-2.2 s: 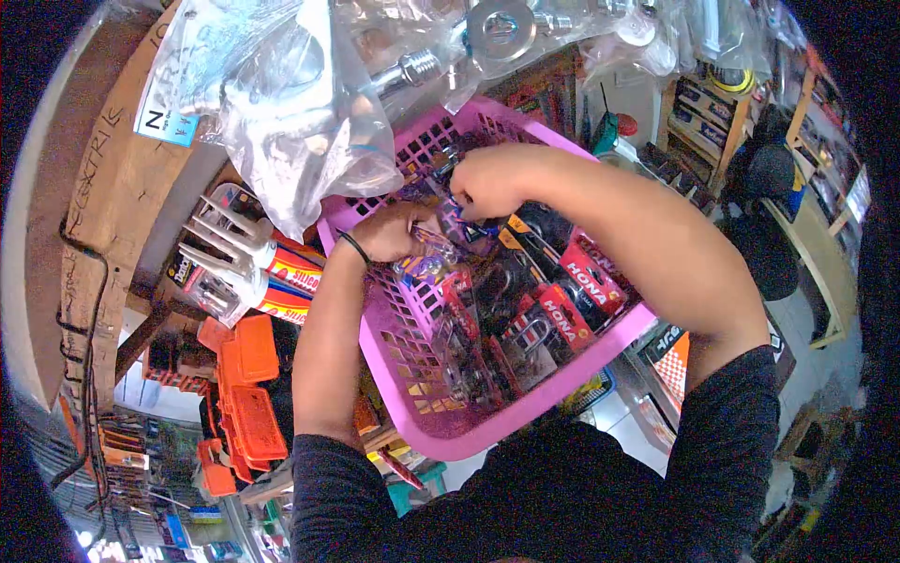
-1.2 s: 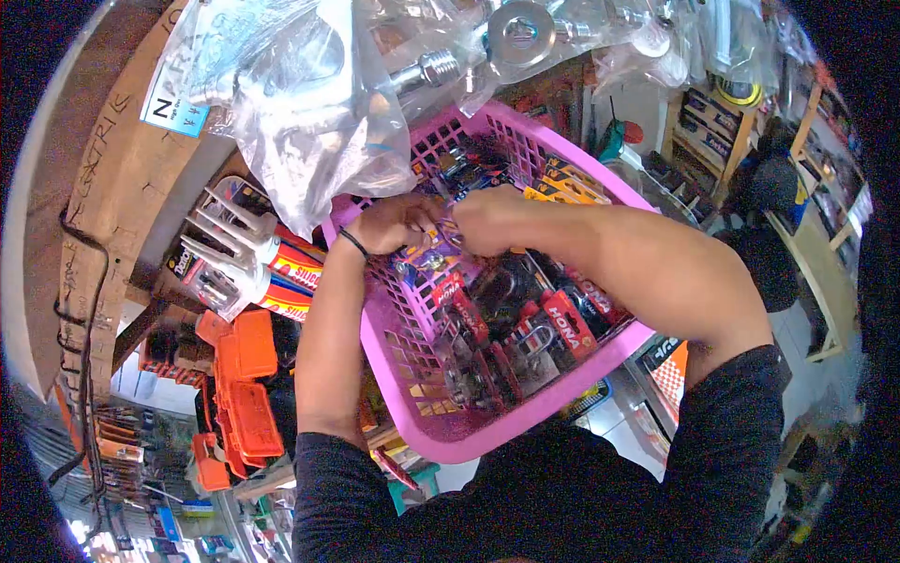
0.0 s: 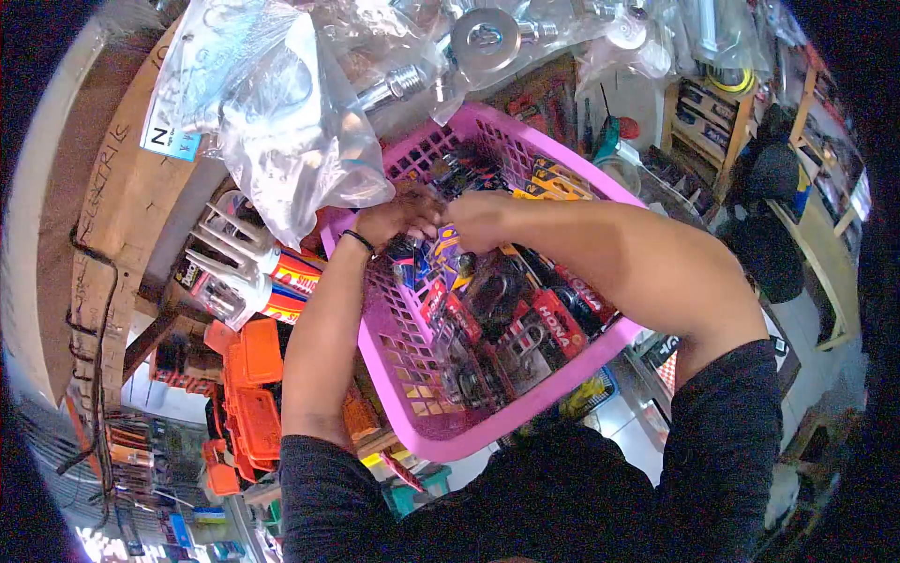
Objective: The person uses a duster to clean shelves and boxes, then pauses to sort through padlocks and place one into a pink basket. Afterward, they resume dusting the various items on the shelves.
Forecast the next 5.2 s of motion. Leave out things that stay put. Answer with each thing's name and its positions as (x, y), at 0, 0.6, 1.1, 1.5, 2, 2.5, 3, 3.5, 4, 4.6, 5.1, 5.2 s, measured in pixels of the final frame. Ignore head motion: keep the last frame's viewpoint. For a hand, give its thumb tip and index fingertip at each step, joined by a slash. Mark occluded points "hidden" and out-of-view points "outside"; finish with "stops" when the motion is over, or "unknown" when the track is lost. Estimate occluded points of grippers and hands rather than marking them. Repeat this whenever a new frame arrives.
purple and yellow padlock pack: (453, 253) (448, 258) (447, 256) (444, 253) (439, 256) (427, 283) (438, 270) (439, 272) (372, 340) outside outside outside
black feather duster with pink handle: (399, 470) (399, 470) (399, 470) (399, 470) (399, 470) (399, 470) (399, 470) (399, 470) (399, 470) (399, 470) (377, 467) (379, 452)
left hand: (426, 209)/(434, 211) (400, 201)/(398, 187) (394, 201)/(390, 189) (398, 198)/(393, 188) (383, 203)/(384, 192) (399, 277)/(395, 270) (416, 291)/(413, 283) (404, 274)/(404, 270) (334, 328)/(338, 322) outside/(407, 554) outside/(389, 562) (361, 562)/(387, 559)
right hand: (470, 248)/(468, 236) (475, 243)/(470, 237) (470, 252)/(467, 235) (469, 246)/(463, 234) (456, 240)/(446, 230) (444, 268)/(434, 258) (459, 254)/(455, 246) (436, 264)/(434, 246) (363, 328)/(372, 299) outside (395, 496)/(406, 480) (394, 485)/(410, 468)

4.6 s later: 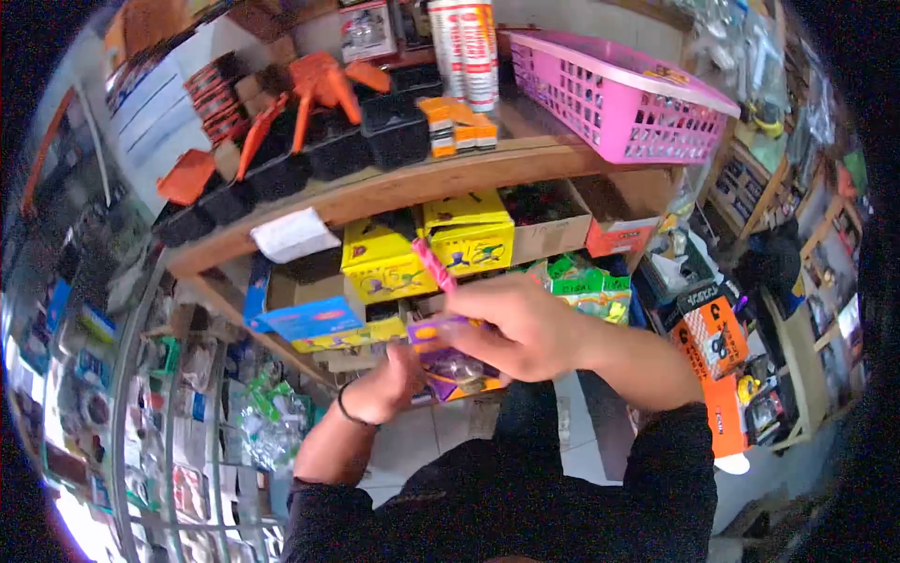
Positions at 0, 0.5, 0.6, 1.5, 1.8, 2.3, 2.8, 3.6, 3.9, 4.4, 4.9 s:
purple and yellow padlock pack: (453, 358) (333, 426) (325, 426) hidden hidden hidden (305, 343) (319, 358) (317, 368) (314, 385) (295, 399)
black feather duster with pink handle: (419, 248) (412, 248) (415, 243) (460, 365) (444, 358) (402, 376) (375, 404) (390, 412) (387, 420) (384, 433) (389, 419)
left hand: (395, 342)/(463, 318) (291, 402)/(354, 404) (287, 406)/(343, 408) (405, 325)/(430, 314) (346, 308)/(410, 287) (315, 308)/(371, 294) (281, 340)/(320, 324) (292, 362)/(327, 332) (292, 364)/(325, 338) (279, 380)/(317, 359) (271, 395)/(295, 364)
right hand: (454, 333)/(455, 328) (428, 282)/(457, 262) (423, 281)/(452, 269) (502, 486)/(494, 487) (500, 475)/(500, 489) (486, 462)/(484, 477) (464, 471)/(463, 486) (477, 475)/(476, 488) (478, 472)/(478, 488) (474, 488)/(478, 501) (476, 485)/(480, 503)

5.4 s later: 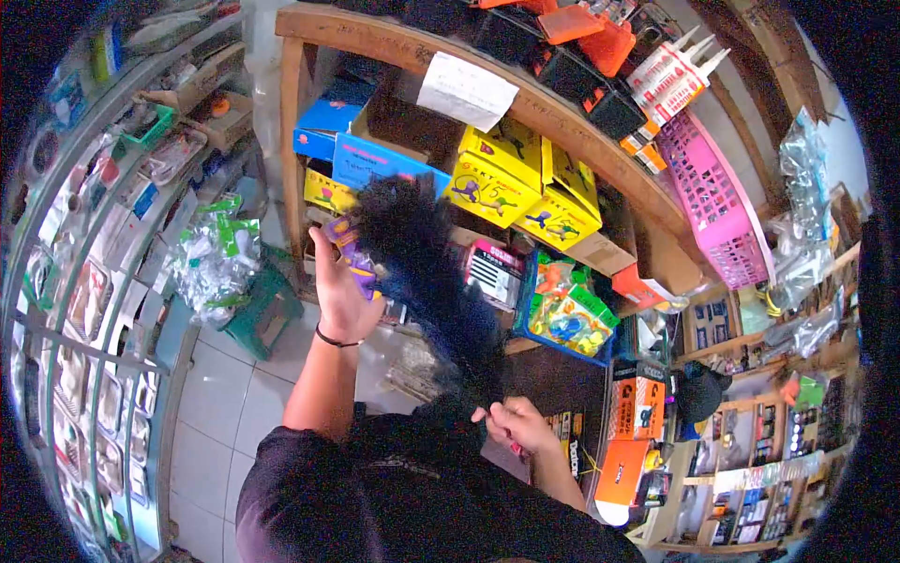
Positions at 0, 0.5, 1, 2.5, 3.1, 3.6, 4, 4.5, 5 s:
purple and yellow padlock pack: (354, 253) (375, 249) (395, 245) hidden (414, 248) (411, 249) (409, 250) (407, 251) hidden
black feather duster with pink handle: (439, 296) (434, 309) (407, 337) (450, 321) (413, 335) (448, 312) (429, 314) (412, 334) (433, 313)
left hand: (311, 225)/(382, 196) (363, 203)/(425, 188) (355, 247)/(422, 241) (383, 233)/(430, 220) (382, 236)/(434, 231) (366, 235)/(414, 215) (376, 229)/(425, 217) (378, 244)/(428, 242) (344, 250)/(395, 222)
right hand: (495, 404)/(477, 422) (499, 421)/(485, 429) (486, 433)/(484, 454) (496, 426)/(496, 446) (480, 429)/(472, 444) (492, 419)/(487, 435) (488, 407)/(480, 420) (486, 420)/(476, 435) (494, 420)/(483, 438)

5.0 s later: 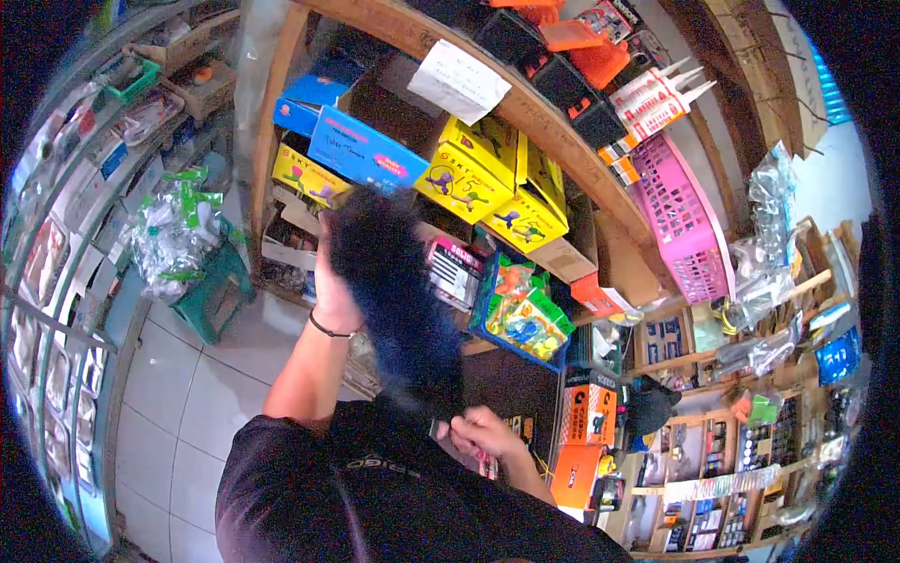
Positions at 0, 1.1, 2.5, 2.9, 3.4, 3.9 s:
purple and yellow padlock pack: hidden hidden (351, 229) (335, 230) (316, 231) hidden
black feather duster with pink handle: (398, 298) (391, 295) (353, 319) (363, 305) (337, 323) (358, 295)
left hand: (321, 217)/(376, 194) (327, 214)/(384, 199) (303, 216)/(360, 200) (287, 214)/(345, 198) (282, 217)/(334, 199) (254, 216)/(312, 180)
right hand: (456, 413)/(445, 431) (448, 414)/(436, 429) (433, 423)/(427, 442) (443, 406)/(432, 425) (427, 417)/(423, 434) (426, 408)/(422, 424)

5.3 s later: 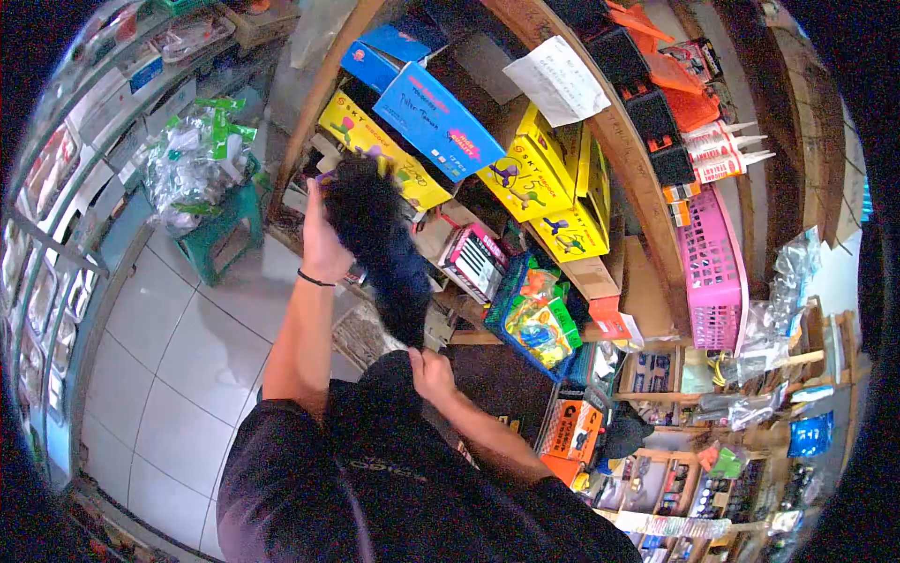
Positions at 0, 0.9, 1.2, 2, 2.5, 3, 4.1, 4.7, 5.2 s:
purple and yellow padlock pack: (329, 190) (321, 208) (331, 190) (372, 121) (589, 167) (739, 255) (720, 261) (710, 269) (703, 276)
black feather duster with pink handle: (385, 253) (379, 252) (361, 263) (373, 229) (480, 234) (560, 244) (587, 259) (589, 275) (574, 269)
left hand: (302, 176)/(361, 159) (298, 186)/(340, 172) (324, 188)/(353, 171) (344, 109)/(411, 115) (597, 119)/(611, 154) (743, 234)/(737, 269) (731, 255)/(719, 268) (727, 298)/(728, 317) (723, 268)/(709, 270)
right hand: (413, 351)/(420, 362) (407, 344)/(415, 358) (401, 356)/(409, 369) (397, 356)/(398, 366) (460, 357)/(454, 366) (528, 359)/(517, 365) (535, 379)/(527, 383) (546, 382)/(530, 393) (523, 370)/(508, 387)

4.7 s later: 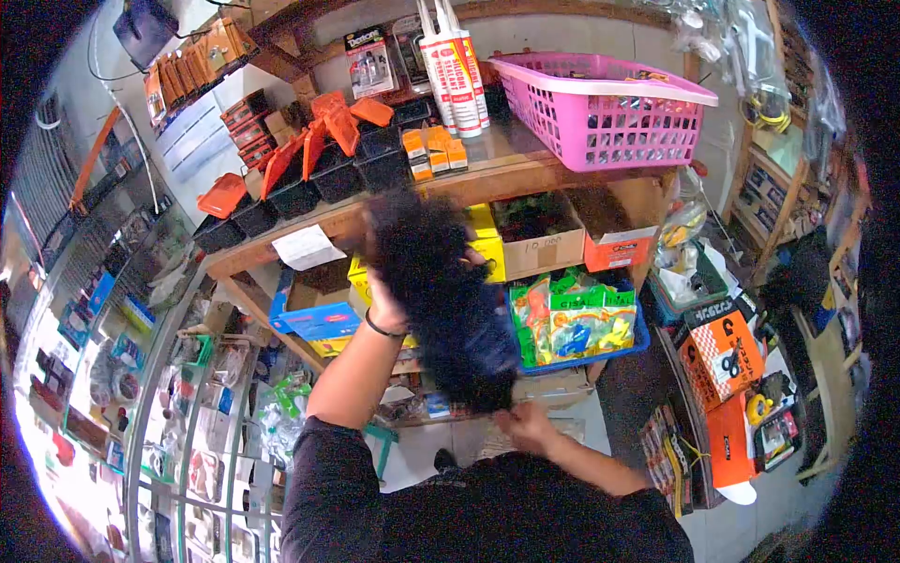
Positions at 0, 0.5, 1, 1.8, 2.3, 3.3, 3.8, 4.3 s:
purple and yellow padlock pack: (373, 234) (387, 239) (414, 293) hidden hidden hidden (445, 181) hidden
black feather duster with pink handle: (447, 303) (460, 300) (466, 306) (484, 308) (480, 296) (477, 238) (485, 231) (464, 240)
left hand: (374, 237)/(441, 211) (370, 217)/(427, 197) (382, 233)/(426, 210) (411, 244)/(444, 231) (446, 211)/(478, 200) (444, 145)/(478, 141) (422, 150)/(460, 144) (434, 142)/(474, 132)
right hand: (502, 407)/(509, 423) (501, 406)/(506, 427) (516, 411)/(525, 437) (538, 415)/(547, 440) (524, 395)/(523, 421) (488, 347)/(494, 364) (502, 333)/(502, 340) (495, 337)/(494, 357)

